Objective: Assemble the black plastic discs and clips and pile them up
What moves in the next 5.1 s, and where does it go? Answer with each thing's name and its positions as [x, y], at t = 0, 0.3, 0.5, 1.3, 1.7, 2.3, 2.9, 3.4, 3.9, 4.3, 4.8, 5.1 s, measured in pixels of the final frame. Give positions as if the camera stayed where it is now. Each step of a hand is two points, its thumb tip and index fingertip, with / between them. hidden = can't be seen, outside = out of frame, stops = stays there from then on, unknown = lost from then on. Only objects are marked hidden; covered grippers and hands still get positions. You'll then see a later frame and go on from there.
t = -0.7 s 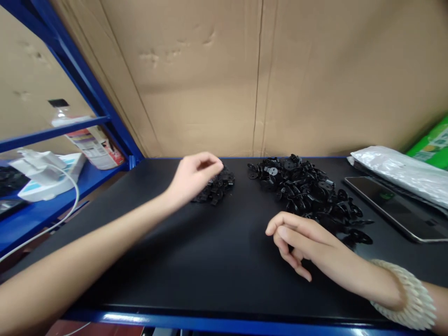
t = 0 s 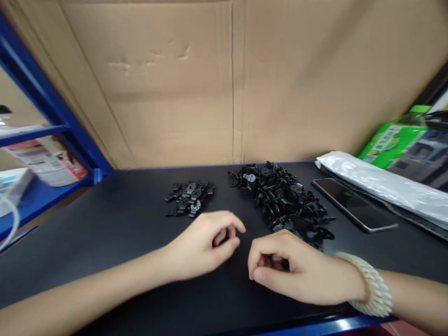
black plastic disc clip: hidden hidden hidden [269, 213] [245, 224] [248, 228] [250, 241] [251, 244] [180, 181] hidden hidden hidden
left hand: [236, 238]/[245, 236] [241, 247]/[250, 252] [240, 248]/[251, 253] [249, 245]/[251, 214] [244, 233]/[247, 215] [255, 248]/[250, 217] [250, 233]/[251, 225] [250, 237]/[253, 232] [185, 175]/[185, 175] [220, 205]/[225, 204] [239, 242]/[249, 240] [240, 238]/[249, 236]
right hand: [252, 273]/[257, 284] [299, 180]/[296, 181] [309, 181]/[306, 179] [273, 215]/[270, 210] [254, 227]/[254, 242] [254, 225]/[253, 235] [249, 235]/[256, 253] [250, 236]/[259, 261] [253, 244]/[252, 270] [252, 269]/[252, 292] [280, 222]/[269, 219] [280, 213]/[272, 219]

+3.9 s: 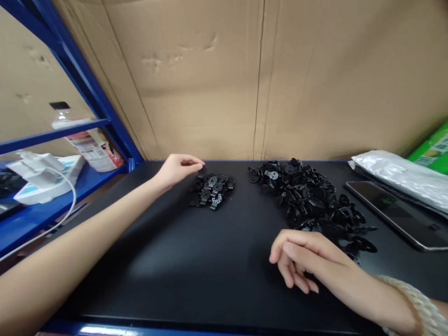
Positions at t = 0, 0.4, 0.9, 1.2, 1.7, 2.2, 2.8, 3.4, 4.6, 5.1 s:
black plastic disc clip: hidden hidden [297, 217] [296, 214] [278, 228] [273, 231] [260, 218] [260, 223] hidden hidden
left hand: [206, 167]/[206, 167] [241, 199]/[246, 198] [260, 237]/[270, 238] [261, 234]/[271, 233] [280, 236]/[274, 229] [279, 244]/[284, 231] [260, 213]/[260, 212] [262, 214]/[261, 218] [265, 216]/[276, 208] [268, 181]/[266, 180]
right hand: [278, 242]/[274, 268] [276, 268]/[275, 290] [307, 223]/[293, 219] [309, 213]/[299, 219] [294, 242]/[292, 250] [284, 236]/[284, 230] [261, 211]/[267, 221] [261, 214]/[271, 227] [257, 259]/[256, 276] [259, 251]/[260, 269]

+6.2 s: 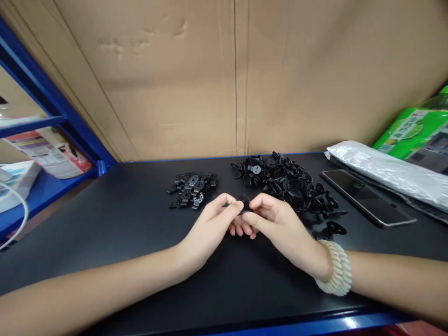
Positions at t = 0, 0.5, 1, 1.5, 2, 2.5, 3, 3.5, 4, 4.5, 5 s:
black plastic disc clip: [244, 205] [244, 205] [244, 214] [246, 213] [249, 215] [198, 164] hidden hidden hidden hidden hidden
black plastic disc clip: hidden hidden hidden hidden hidden hidden hidden [252, 183] [246, 177] [248, 223] [243, 216]
left hand: [245, 202]/[240, 216] [242, 203]/[239, 200] [243, 208]/[243, 205] [246, 209]/[244, 205] [247, 209]/[245, 205] [200, 168]/[202, 163] [214, 182]/[219, 178] [249, 201]/[252, 183] [238, 196]/[244, 180] [236, 218]/[244, 224] [245, 217]/[240, 220]
right hand: [241, 215]/[249, 218] [244, 208]/[249, 223] [246, 204]/[252, 223] [246, 205]/[257, 223] [249, 202]/[260, 222] [247, 210]/[247, 225] [237, 235]/[244, 256] [239, 239]/[243, 258] [244, 222]/[242, 228] [243, 210]/[235, 235] [236, 222]/[242, 220]

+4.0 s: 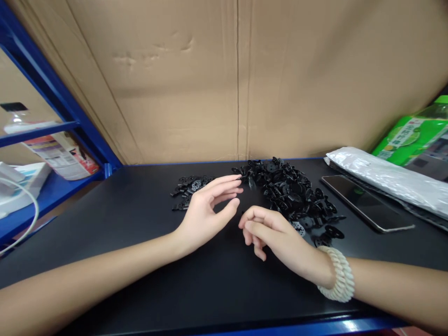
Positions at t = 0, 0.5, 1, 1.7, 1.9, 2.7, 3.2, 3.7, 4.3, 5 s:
black plastic disc clip: [247, 181] [248, 224] [244, 219] [246, 226] [242, 223] hidden hidden hidden hidden hidden
black plastic disc clip: hidden [257, 210] [257, 210] [257, 210] [257, 210] [257, 210] [236, 203] [243, 214] [246, 217] [244, 228]
left hand: [239, 199]/[245, 183] [237, 220]/[245, 226] [246, 219]/[241, 222] [245, 218]/[241, 229] [243, 212]/[238, 221] [234, 224]/[245, 222] [235, 210]/[234, 197] [234, 214]/[239, 220] [243, 211]/[244, 207] [243, 222]/[242, 216]
right hand: [245, 224]/[243, 230] [244, 213]/[236, 236] [237, 223]/[243, 222] [243, 215]/[240, 234] [244, 216]/[235, 234] [236, 282]/[231, 309] [245, 231]/[249, 241] [244, 219]/[237, 232] [240, 223]/[250, 242] [246, 220]/[247, 240]

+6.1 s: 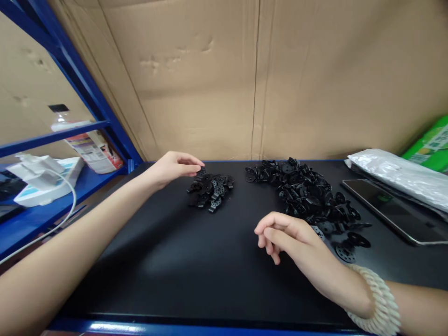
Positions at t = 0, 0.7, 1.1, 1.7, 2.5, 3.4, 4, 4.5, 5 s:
black plastic disc clip: hidden hidden [292, 210] [295, 209] [257, 201] [268, 239] [267, 239] [188, 179] hidden
left hand: [205, 171]/[206, 169] [265, 224]/[272, 224] [284, 209]/[284, 214] [292, 204]/[292, 214] [253, 196]/[252, 198] [265, 224]/[260, 243] [265, 224]/[259, 243] [191, 174]/[183, 180] [227, 191]/[230, 190]
right hand: [262, 232]/[257, 238] [247, 321]/[248, 335] outside [255, 305]/[266, 310] [270, 221]/[264, 220] [260, 217]/[261, 245] [262, 216]/[267, 247] [263, 225]/[264, 254] [253, 257]/[260, 290]

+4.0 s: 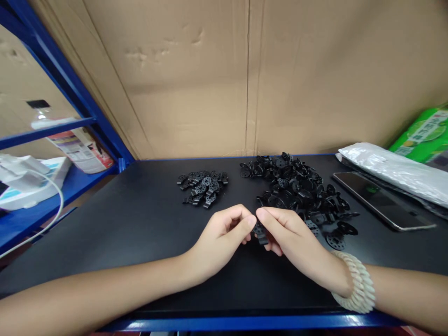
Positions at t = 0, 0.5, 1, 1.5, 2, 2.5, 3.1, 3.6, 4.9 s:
black plastic disc clip: [260, 231] [182, 176] hidden hidden hidden hidden hidden hidden hidden
black plastic disc clip: [263, 200] [263, 200] [263, 200] [263, 200] [252, 208] [258, 218] [261, 225] [258, 231] hidden
left hand: [258, 217]/[253, 236] [184, 171]/[177, 178] [220, 187]/[224, 186] [249, 221]/[263, 212] [249, 209]/[247, 205] [254, 209]/[250, 220] [260, 221]/[259, 232] [256, 222]/[255, 238] [211, 204]/[211, 164]
right hand: [255, 209]/[260, 239] [256, 218]/[257, 246] [246, 249]/[254, 280] [248, 248]/[252, 275] [257, 220]/[252, 198] [255, 220]/[258, 217] [252, 210]/[262, 224] [255, 211]/[268, 228] [256, 213]/[257, 235]

